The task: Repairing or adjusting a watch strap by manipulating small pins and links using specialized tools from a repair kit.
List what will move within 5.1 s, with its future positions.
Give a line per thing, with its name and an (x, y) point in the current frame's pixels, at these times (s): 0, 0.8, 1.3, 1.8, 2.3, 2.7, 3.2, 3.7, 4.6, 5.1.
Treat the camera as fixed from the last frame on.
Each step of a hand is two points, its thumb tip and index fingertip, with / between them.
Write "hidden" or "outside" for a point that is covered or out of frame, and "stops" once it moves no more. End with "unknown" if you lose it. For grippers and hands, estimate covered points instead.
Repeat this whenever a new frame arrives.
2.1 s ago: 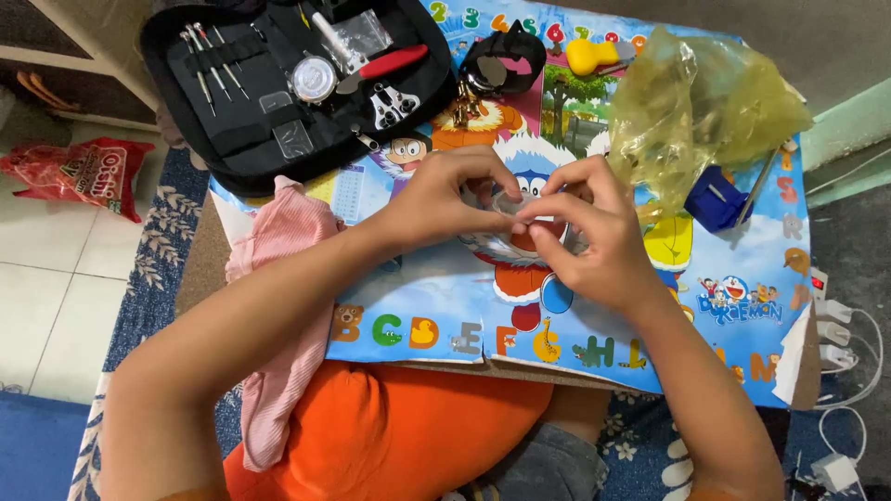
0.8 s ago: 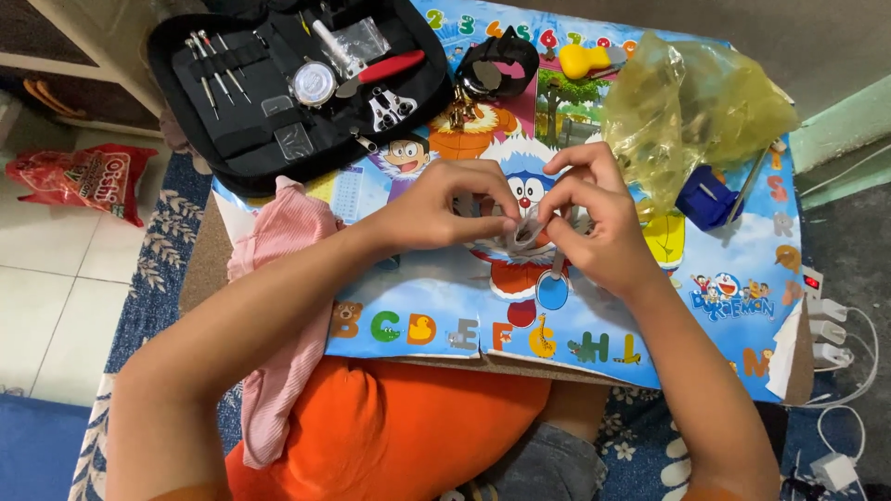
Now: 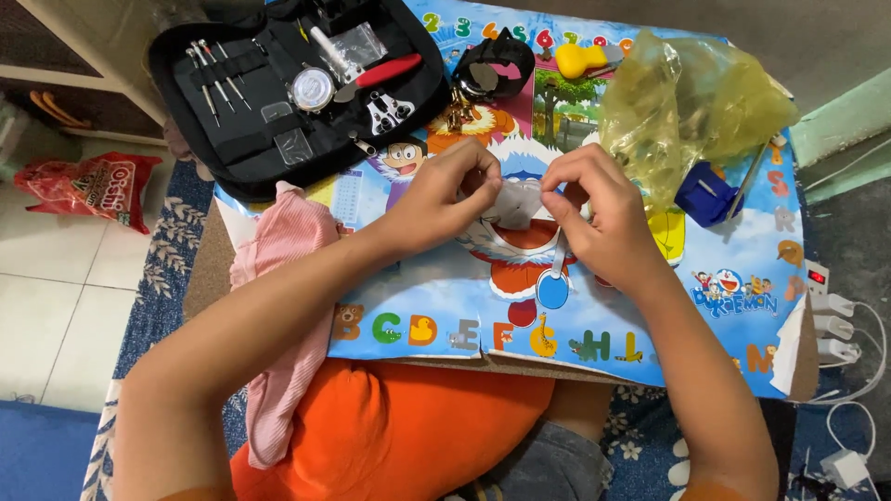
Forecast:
small clear plastic bag of watch pins: (517, 206) (517, 200) (518, 203) (519, 208) (508, 218) (504, 224) (500, 224) (498, 226) (507, 228) (507, 229)
left hand: (496, 187)/(496, 187) (497, 187)/(496, 184) (495, 186)/(494, 184) (497, 187)/(498, 186) (518, 230)/(521, 195) (514, 225)/(511, 211) (503, 216)/(505, 216) stops
right hand: (544, 191)/(541, 194) (551, 202)/(543, 197) (547, 203)/(546, 206) (547, 204)/(546, 215) (529, 215)/(525, 217) stops

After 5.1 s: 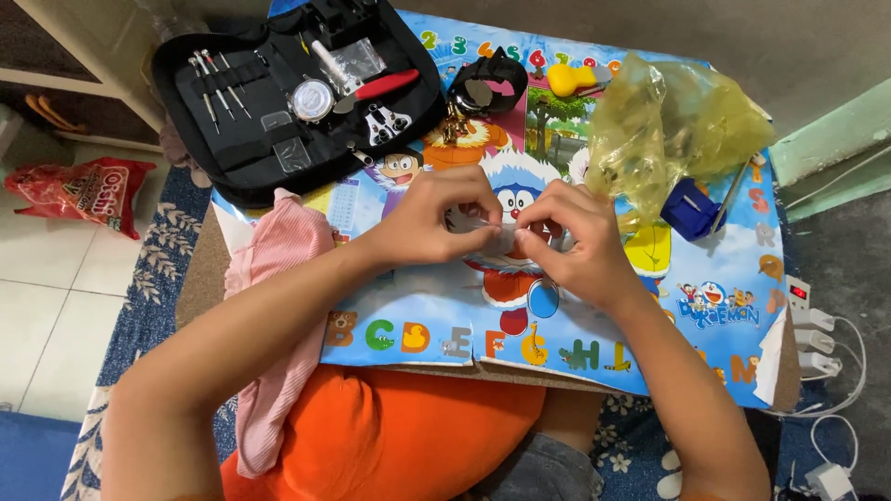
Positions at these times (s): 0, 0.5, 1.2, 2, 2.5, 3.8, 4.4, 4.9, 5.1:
right hand: (519, 230)/(511, 230) (522, 228)/(513, 230) (522, 227)/(517, 230) (526, 229)/(519, 229) (527, 227)/(523, 229) (537, 219)/(536, 222) stops

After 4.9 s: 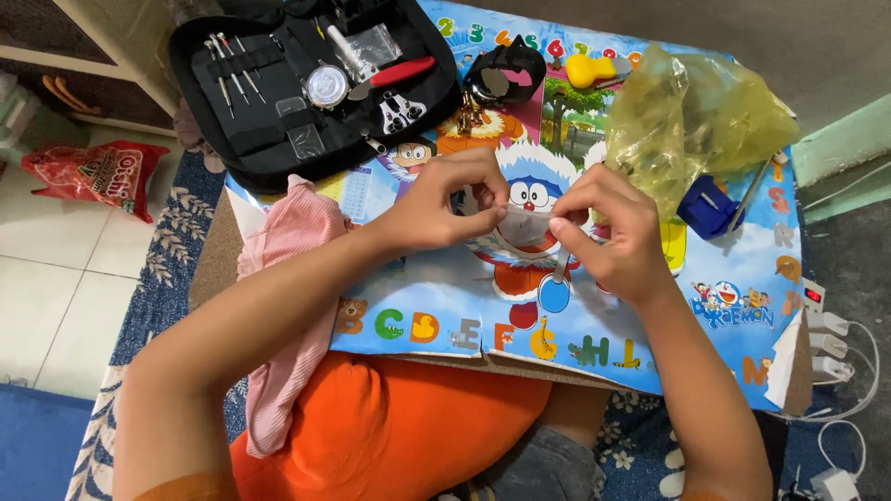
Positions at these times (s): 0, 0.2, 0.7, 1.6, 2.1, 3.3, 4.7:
small clear plastic bag of watch pins: (525, 228) (527, 230) (525, 232) (528, 221) (532, 215) (544, 204) (553, 190)
left hand: (503, 215)/(506, 213) (504, 223)/(506, 216) (504, 222)/(509, 218) (510, 203)/(516, 194) (522, 239)/(516, 232) (524, 224)/(532, 207) (508, 192)/(514, 188)
right hand: (554, 216)/(550, 220) (556, 218)/(553, 221) (549, 219)/(547, 224) (550, 213)/(548, 219) (571, 203)/(564, 205) (570, 187)/(558, 189) (582, 180)/(569, 189)

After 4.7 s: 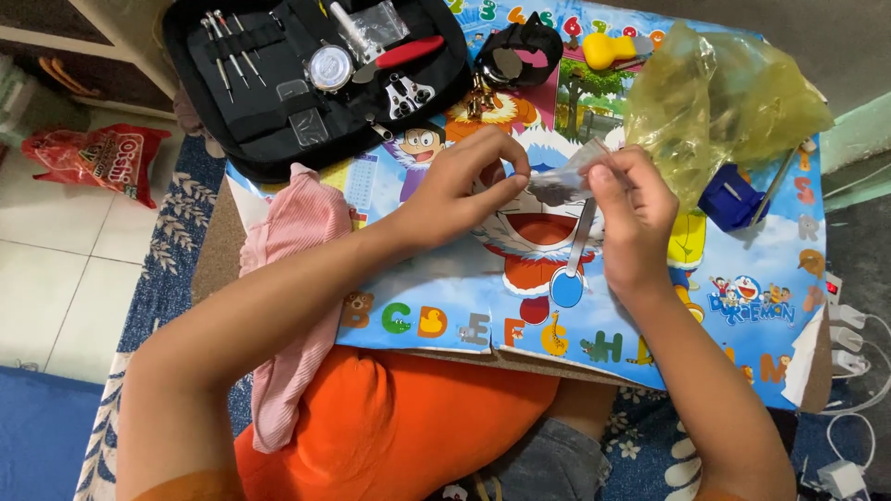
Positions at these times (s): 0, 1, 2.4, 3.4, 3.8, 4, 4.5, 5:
small clear plastic bag of watch pins: (567, 178) (576, 211) (546, 164) (539, 146) (531, 132) (531, 135) (538, 166) (542, 182)
metal tweezers: (583, 230) (583, 230) hidden (636, 150) (584, 165) stops
left hand: (519, 180)/(525, 176) (525, 192)/(519, 176) (518, 178)/(526, 167) (511, 163)/(516, 154) (502, 149)/(516, 122) (506, 153)/(518, 112) (509, 169)/(540, 136) (512, 177)/(546, 149)
right hand: (597, 167)/(583, 177) (600, 174)/(593, 188) (577, 198)/(585, 200) (640, 154)/(658, 155) (601, 181)/(589, 163) (610, 177)/(596, 161) (603, 180)/(588, 161) (596, 178)/(585, 159)

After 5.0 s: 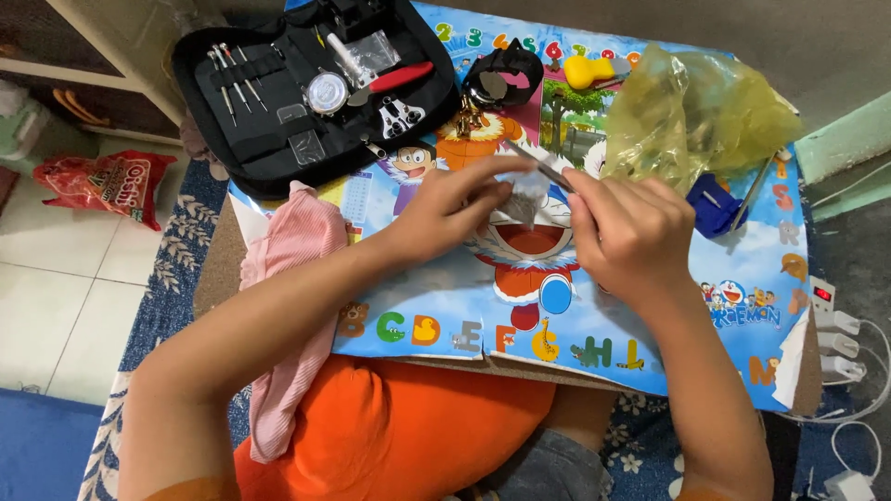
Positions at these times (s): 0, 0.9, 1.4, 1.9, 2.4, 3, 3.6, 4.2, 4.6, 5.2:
small clear plastic bag of watch pins: (528, 195) (542, 204) (520, 209) (519, 208) (510, 201) (509, 208) (499, 235) stops
metal tweezers: (553, 174) (549, 173) (526, 187) (518, 191) (512, 188) (509, 197) (497, 175) (485, 162) (480, 157) (480, 156)
left hand: (499, 191)/(530, 164) (509, 203)/(527, 164) (499, 198)/(522, 166) (498, 186)/(514, 174) (497, 181)/(510, 171) (503, 190)/(513, 182) (492, 169)/(505, 162) (476, 147)/(488, 150) (469, 137)/(483, 134) (466, 135)/(484, 132)
right hand: (577, 190)/(567, 173) (557, 197)/(594, 190) (544, 219)/(567, 205) (531, 214)/(551, 180) (531, 218)/(546, 173) (527, 215)/(523, 192) (527, 219)/(523, 214) (530, 219)/(523, 218) stops

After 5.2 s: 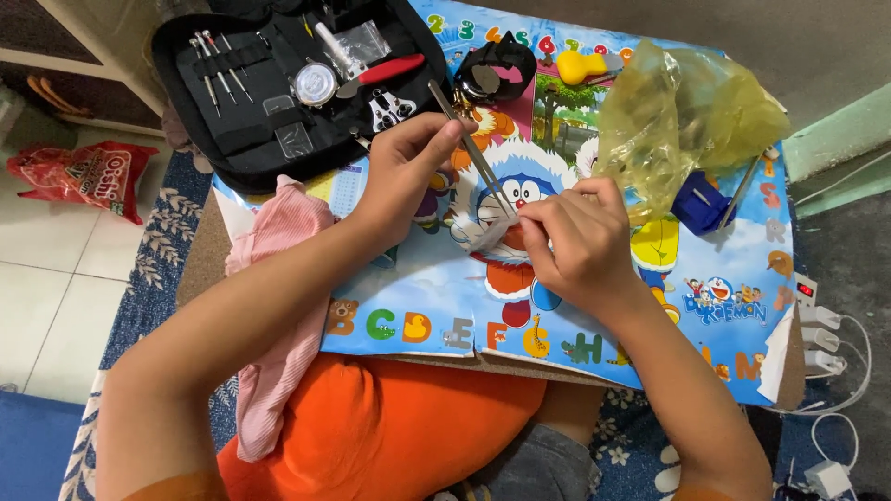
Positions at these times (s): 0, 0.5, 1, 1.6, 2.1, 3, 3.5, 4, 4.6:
small clear plastic bag of watch pins: (489, 234) (498, 220) (501, 226) (500, 226) (507, 219) (511, 205) (513, 199) (507, 189) (508, 189)
metal tweezers: (472, 149) (474, 149) (472, 149) (477, 151) (464, 145) (540, 162) (584, 173) (587, 186) (586, 201)
left hand: (457, 126)/(476, 124) (458, 126)/(478, 135) (455, 121)/(475, 129) (462, 128)/(478, 138) (453, 125)/(475, 132) (514, 201)/(532, 181) (498, 195)/(495, 193) (491, 195)/(496, 186) (491, 194)/(499, 184)
right hand: (519, 211)/(522, 213) (525, 204)/(533, 210) (531, 204)/(535, 210) (528, 206)/(532, 211) (530, 199)/(536, 208) (504, 202)/(514, 205) (539, 178)/(542, 177) (543, 179)/(541, 173) (544, 183)/(536, 180)

